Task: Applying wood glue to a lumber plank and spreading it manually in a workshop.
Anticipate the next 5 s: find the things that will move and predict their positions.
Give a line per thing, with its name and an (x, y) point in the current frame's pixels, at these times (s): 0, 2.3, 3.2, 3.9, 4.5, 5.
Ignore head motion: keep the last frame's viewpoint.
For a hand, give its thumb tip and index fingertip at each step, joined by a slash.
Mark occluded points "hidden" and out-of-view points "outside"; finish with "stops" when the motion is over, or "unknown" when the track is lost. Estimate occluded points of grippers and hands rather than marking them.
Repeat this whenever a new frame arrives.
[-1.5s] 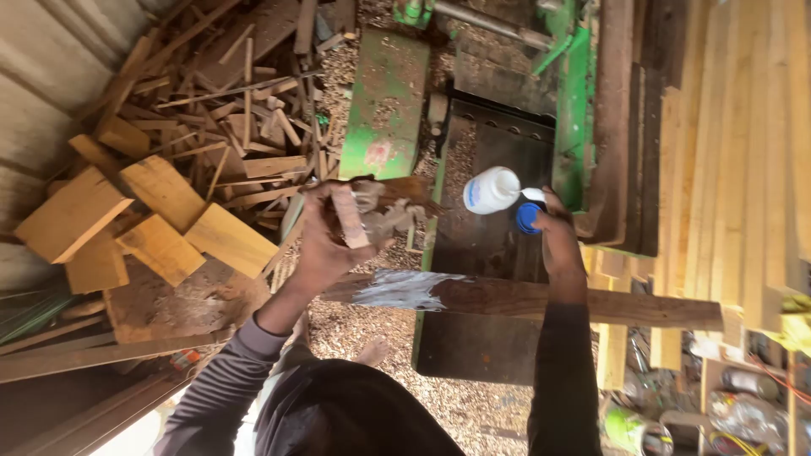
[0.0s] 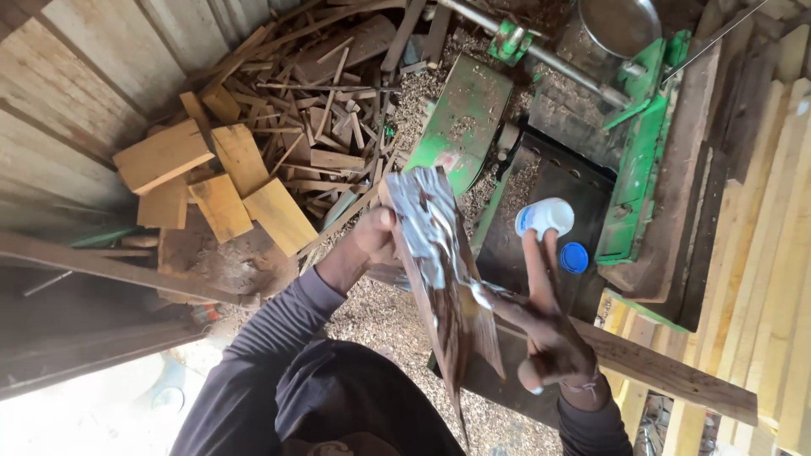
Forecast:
short splintered wood piece: (437, 260) (325, 188) (383, 176) (414, 182) (410, 207) (400, 242)
left hand: (389, 221)/(439, 194) (338, 219)/(271, 147) (386, 206)/(354, 143) (416, 209)/(386, 147) (403, 243)/(376, 171) (369, 259)/(374, 179)
right hand: (533, 384)/(480, 291) (473, 199)/(430, 203) (541, 228)/(567, 204) (599, 245)/(601, 220) (472, 252)/(464, 198) (495, 245)/(442, 218)

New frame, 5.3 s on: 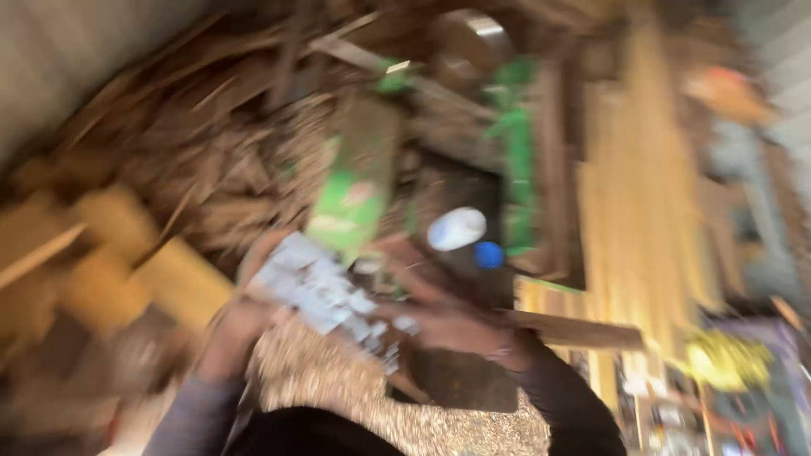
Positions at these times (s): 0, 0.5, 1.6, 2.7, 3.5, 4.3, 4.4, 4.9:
short splintered wood piece: (327, 301) (354, 280) (363, 283) (344, 259) (344, 265) (340, 228) (337, 229) (343, 226)
left hand: (293, 317)/(300, 233) (302, 257)/(337, 231) (310, 242)/(352, 221) (325, 269)/(302, 203) (328, 303)/(296, 224) (347, 264)/(307, 201) stops
right hand: (403, 327)/(371, 305) (453, 346)/(412, 319) (447, 345)/(406, 349) (384, 371)/(413, 297) (383, 347)/(411, 290) (454, 239)/(467, 224) (454, 234)/(466, 222) (522, 212)/(500, 217)

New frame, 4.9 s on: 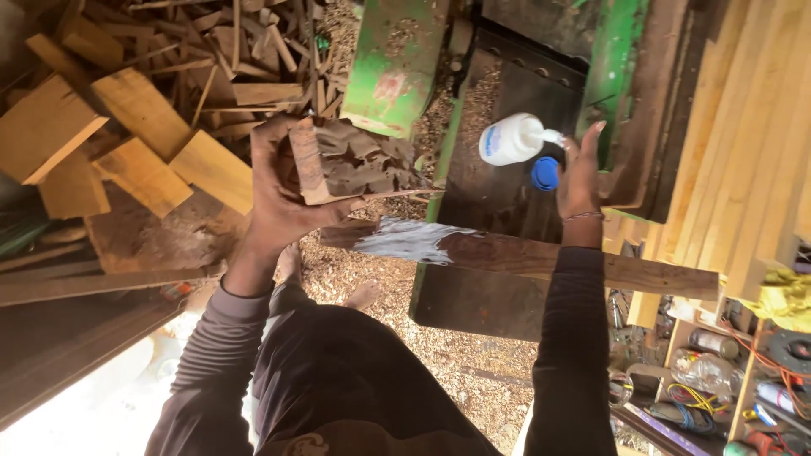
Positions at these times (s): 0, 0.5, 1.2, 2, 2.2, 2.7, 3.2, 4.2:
short splintered wood piece: (351, 162) (349, 185) (355, 204) (262, 322) (298, 338) (324, 293) (328, 322) (366, 298)
left hand: (357, 209)/(303, 127) (327, 210)/(289, 122) (284, 171)/(295, 167) (163, 349)/(186, 281) (195, 344)/(239, 276) (247, 254)/(290, 218) (265, 276)/(323, 222) (321, 244)/(367, 219)
right hand: (604, 128)/(571, 129) (629, 182)/(550, 141) (302, 445)/(227, 354) unknown

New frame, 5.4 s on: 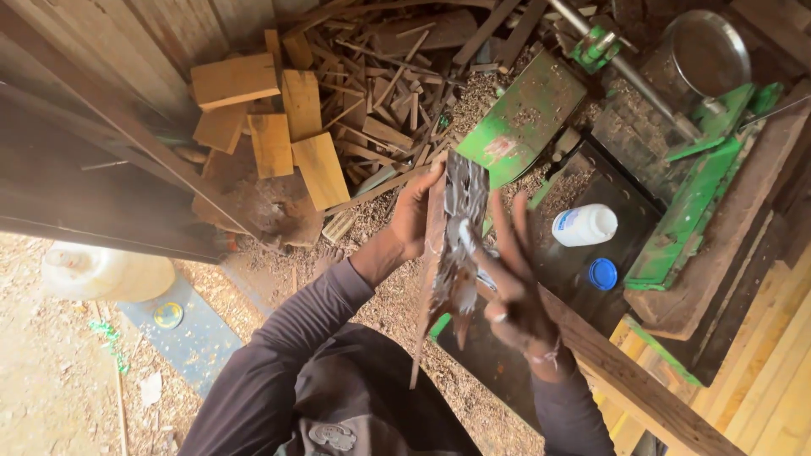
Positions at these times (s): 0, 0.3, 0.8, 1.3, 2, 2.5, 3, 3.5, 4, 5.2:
short splintered wood piece: (454, 238) (450, 226) (461, 184) (449, 90) (435, 55) (461, 108) (419, 129) (434, 135) (446, 156) (449, 159)
left hand: (434, 169)/(472, 175) (415, 167)/(443, 159) (416, 181)/(431, 110) (416, 127)/(430, 21) (396, 38)/outside (424, 49)/(458, 45) (382, 78)/(413, 65) (400, 84)/(429, 70) (411, 92)/(444, 88) (412, 84)/(456, 82)
right hand: (509, 326)/(466, 239) (505, 344)/(479, 258) (499, 295)/(515, 230) (451, 197)/(485, 135) (508, 198)/(518, 136) (533, 225)/(526, 181) (574, 230)/(596, 224) (642, 250)/(620, 253) (638, 248)/(569, 191) (493, 273)/(456, 204)

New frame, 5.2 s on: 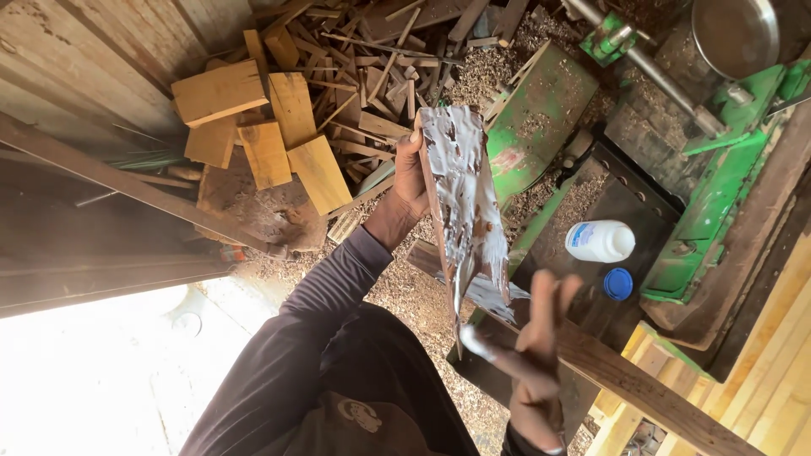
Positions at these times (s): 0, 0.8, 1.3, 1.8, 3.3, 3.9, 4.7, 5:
short splintered wood piece: (463, 209) (462, 211) (446, 152) (348, 127) (410, 162) (437, 195) (500, 264) (494, 257)
left hand: (417, 134)/(465, 121) (421, 130)/(469, 126) (386, 108)/(403, 110) (247, 96)/(268, 73) (359, 110)/(396, 85) (413, 139)/(454, 124) (486, 209)/(468, 201) (477, 210)/(465, 204)
right hand: (528, 402)/(479, 301) (484, 413)/(469, 292) unknown

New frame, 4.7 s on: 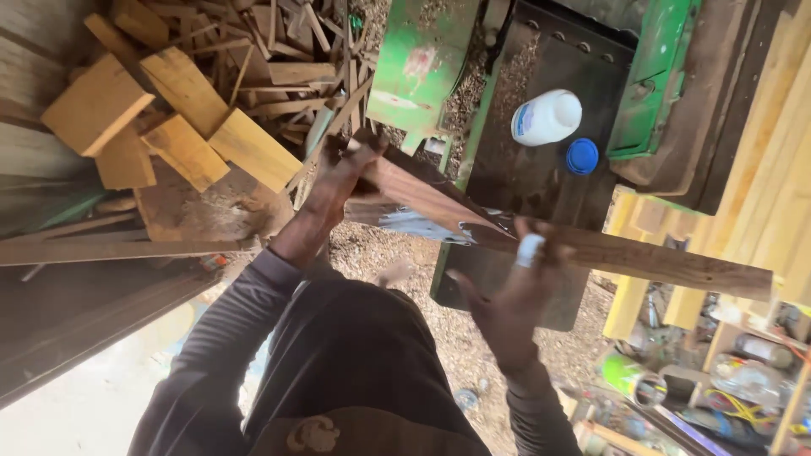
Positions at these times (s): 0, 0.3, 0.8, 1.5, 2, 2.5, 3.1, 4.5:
short splintered wood piece: (424, 196) (409, 193) (427, 179) (416, 210) (413, 208) (421, 210) (407, 210) (409, 206)
long dark wooden plank: (558, 244) (558, 244) (558, 244) (558, 244) (558, 244) (558, 244) (588, 245) (581, 235)
left hand: (380, 144)/(370, 137) (372, 149)/(365, 143) (380, 147)/(347, 133) (379, 233)/(399, 177) (375, 232)/(393, 181) (375, 227)/(392, 176) (350, 229)/(371, 176) (370, 238)/(390, 178)
right hand: (454, 273)/(537, 224) (414, 242)/(451, 199) (445, 206)/(478, 146) (437, 243)/(464, 165) (431, 245)/(468, 168) (504, 236)/(564, 168) (596, 287)/(738, 291) (419, 239)/(474, 199)

